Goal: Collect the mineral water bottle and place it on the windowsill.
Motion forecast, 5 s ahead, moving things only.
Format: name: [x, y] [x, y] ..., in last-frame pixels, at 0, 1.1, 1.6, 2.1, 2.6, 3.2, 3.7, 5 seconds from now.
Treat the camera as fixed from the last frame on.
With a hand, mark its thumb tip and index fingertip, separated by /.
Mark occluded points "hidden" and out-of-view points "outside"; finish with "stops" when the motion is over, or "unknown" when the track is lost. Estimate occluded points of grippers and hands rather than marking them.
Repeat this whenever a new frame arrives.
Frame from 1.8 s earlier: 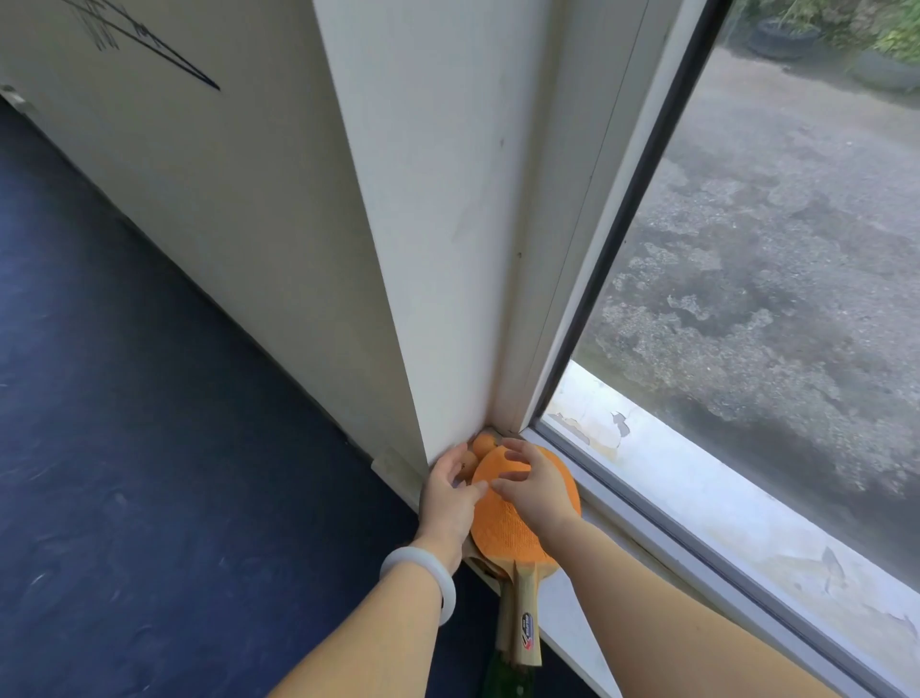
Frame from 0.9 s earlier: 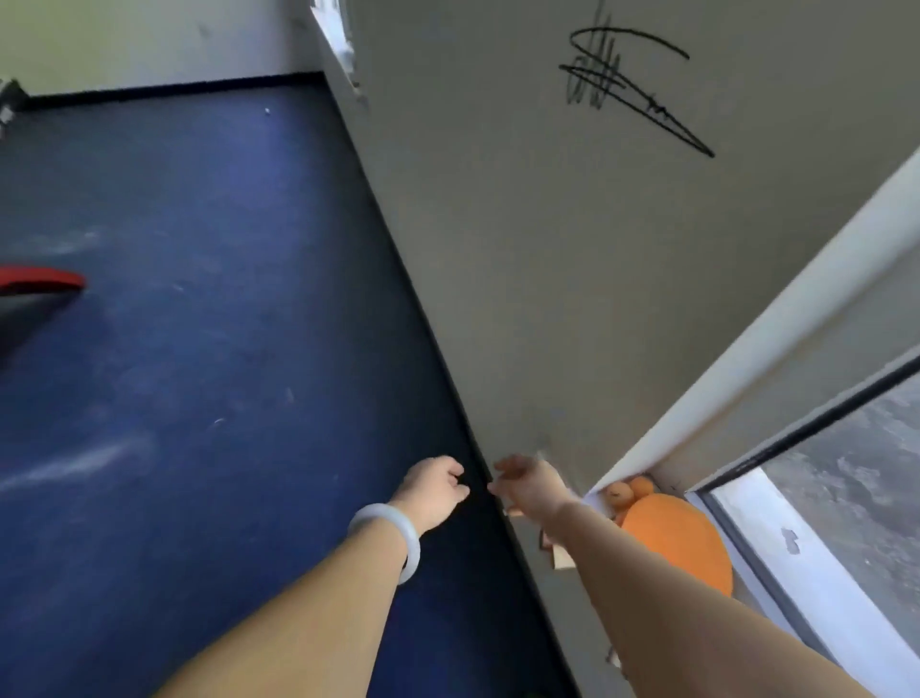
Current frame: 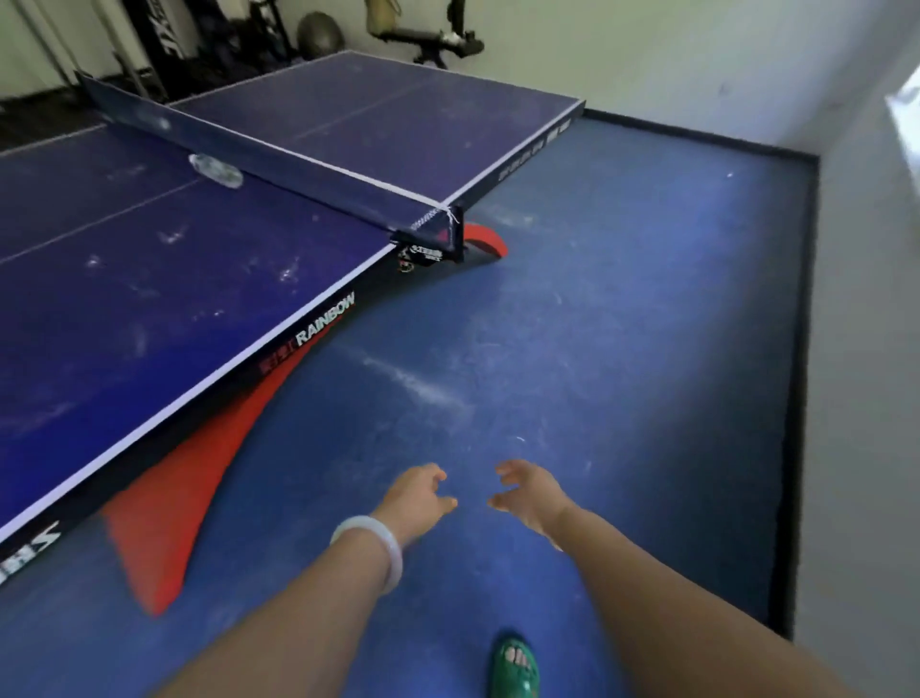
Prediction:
clear water bottle with blue label: [217, 170] [217, 170] [217, 170] [217, 170] [209, 163] [219, 179] [264, 191] [345, 174]
left hand: [451, 501]/[440, 479] [283, 285]/[272, 281] [256, 242]/[240, 240] [244, 213]/[203, 207] [245, 215]/[202, 206] [246, 215]/[203, 206] [245, 215]/[206, 209] [333, 253]/[320, 246]
right hand: [491, 503]/[499, 474] [312, 282]/[315, 272] [277, 233]/[277, 226] [252, 205]/[253, 196] [203, 172]/[228, 161] [227, 190]/[239, 177] [268, 203]/[278, 193] [328, 196]/[347, 186]

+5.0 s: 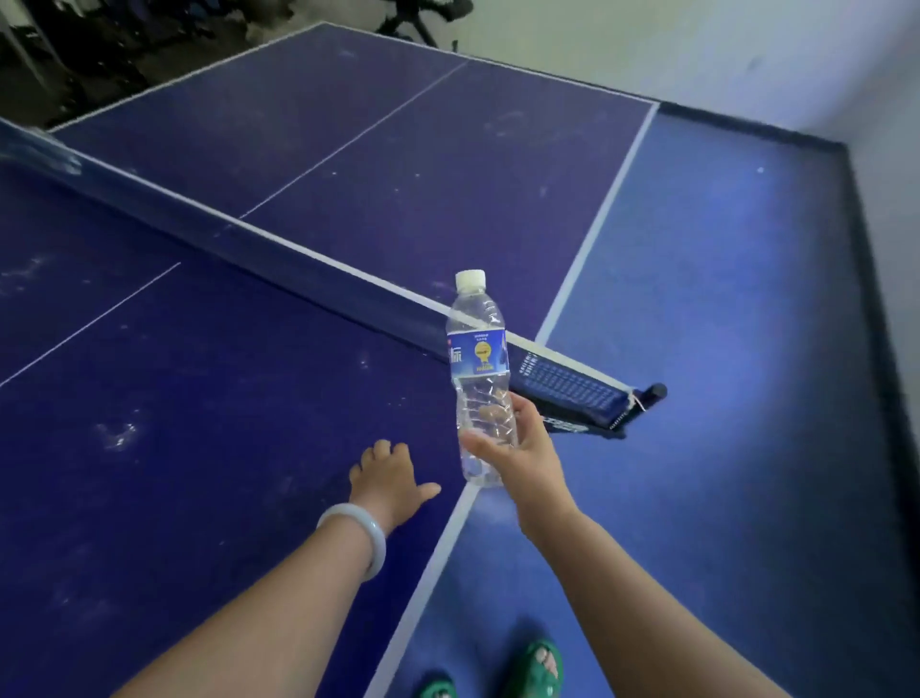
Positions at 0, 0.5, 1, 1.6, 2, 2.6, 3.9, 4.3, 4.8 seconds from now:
clear water bottle with blue label: [480, 380] outside hidden hidden hidden hidden hidden hidden hidden
left hand: [437, 481]/[400, 449] [738, 691]/[699, 636] outside unknown
right hand: [460, 439]/[485, 402] outside unknown

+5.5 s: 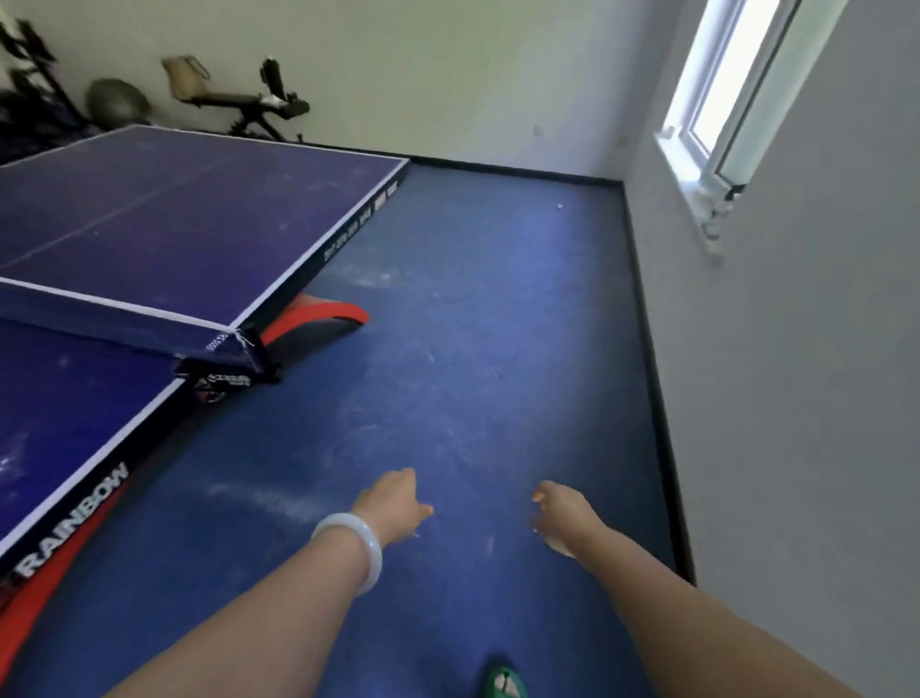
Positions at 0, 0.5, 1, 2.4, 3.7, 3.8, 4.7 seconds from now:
left hand: [428, 504]/[408, 490] [408, 368]/[386, 366] [433, 270]/[419, 271] [458, 136]/[450, 139] [327, 112]/[320, 117] [316, 111]/[310, 116] [202, 103]/[197, 109]
right hand: [536, 518]/[538, 503] [480, 352]/[483, 356] [478, 262]/[486, 265] [476, 136]/[476, 137] [338, 109]/[335, 112] [326, 107]/[323, 110] [209, 99]/[205, 103]

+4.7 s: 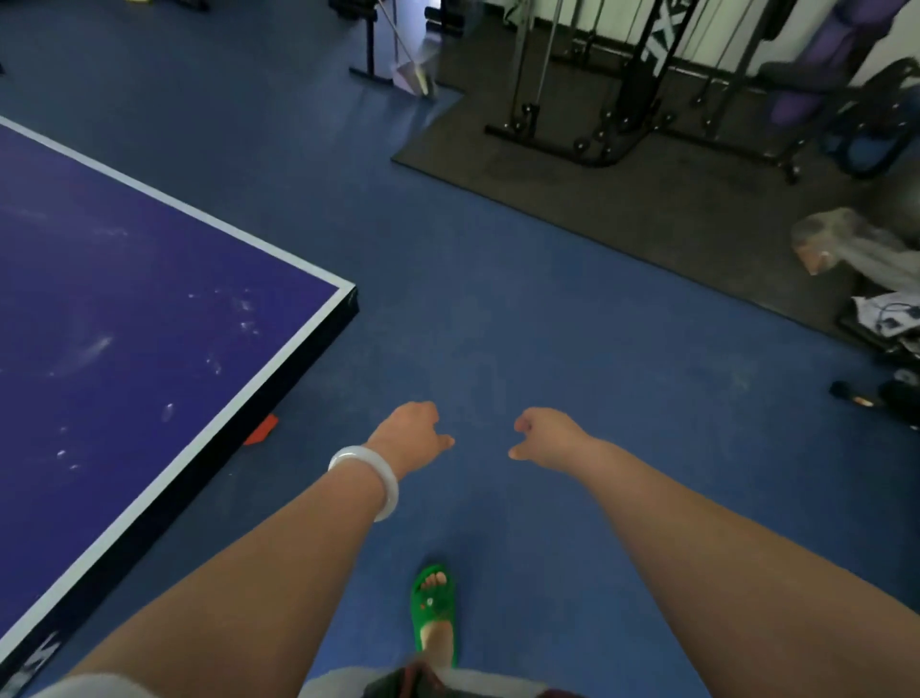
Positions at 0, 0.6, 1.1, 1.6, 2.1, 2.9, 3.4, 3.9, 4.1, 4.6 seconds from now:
left hand: [450, 434]/[432, 418] [445, 247]/[424, 249] [359, 192]/[342, 204] [277, 154]/[263, 171] [191, 111]/[180, 129] outside outside outside outside outside
right hand: [516, 450]/[523, 432] [489, 231]/[482, 224] [388, 166]/[376, 166] [288, 115]/[273, 119] [184, 82]/[167, 89] outside outside outside outside outside

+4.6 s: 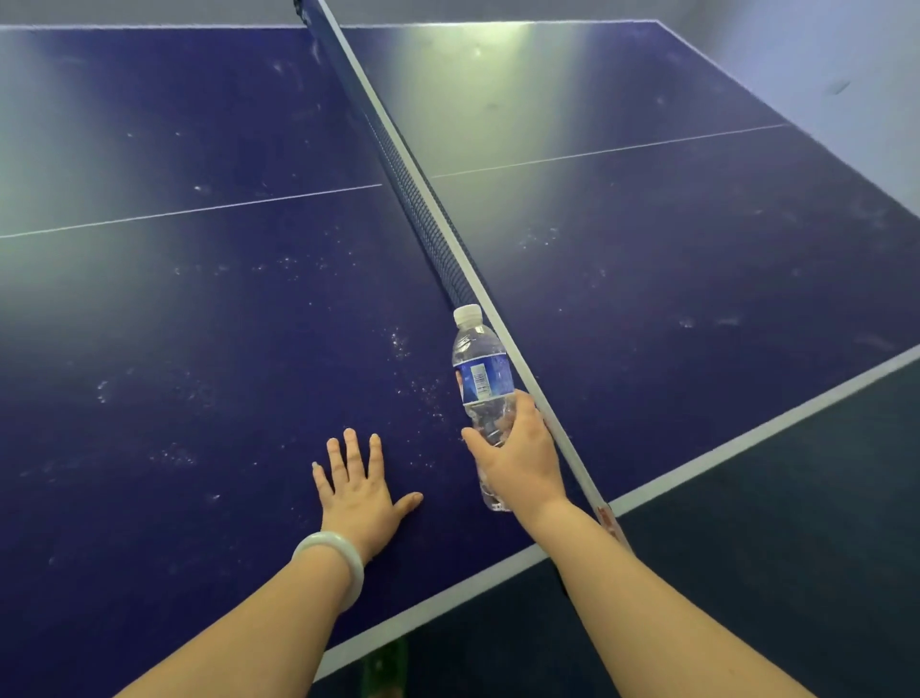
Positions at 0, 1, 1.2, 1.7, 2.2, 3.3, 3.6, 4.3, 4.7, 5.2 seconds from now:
clear water bottle with blue label: [487, 406] outside outside outside outside outside outside outside outside outside
left hand: [420, 487]/[370, 432] [825, 530]/[793, 512] [894, 518]/[864, 502] outside outside outside [910, 99]/[890, 102] [779, 8]/[764, 12] outside outside
right hand: [464, 428]/[495, 396] outside outside outside outside outside outside [795, 3]/outside outside outside

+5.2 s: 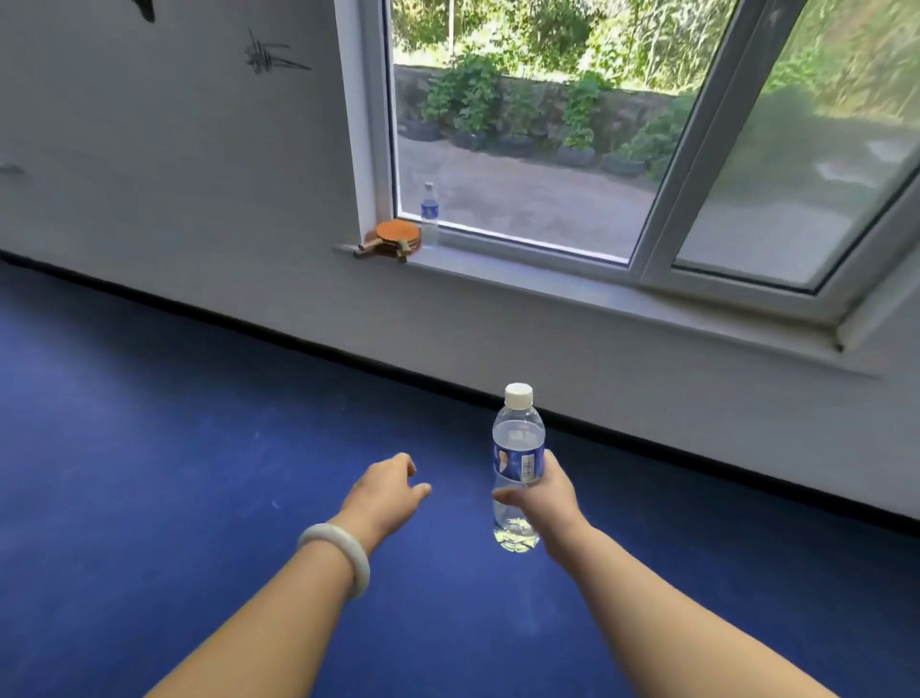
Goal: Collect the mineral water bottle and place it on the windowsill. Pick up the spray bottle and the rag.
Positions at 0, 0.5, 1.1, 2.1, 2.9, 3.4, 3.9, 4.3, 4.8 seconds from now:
clear water bottle with blue label: [517, 468] [488, 282] [449, 204] [448, 211] [447, 209] [447, 209] hidden hidden hidden
left hand: [427, 484]/[410, 474] [428, 312]/[418, 313] [414, 241]/[408, 244] [429, 236]/[424, 238] [418, 229]/[414, 230] [348, 211]/[340, 215] [210, 217]/[197, 222] [127, 217]/[102, 220] [42, 196]/[12, 203]
right hand: [499, 495]/[514, 466] [474, 314]/[484, 300] [441, 234]/[451, 227] [443, 239]/[453, 234] [432, 243]/[438, 245] [359, 217]/[360, 218] [229, 209]/[225, 206] [144, 204]/[145, 200] [57, 191]/[62, 188]

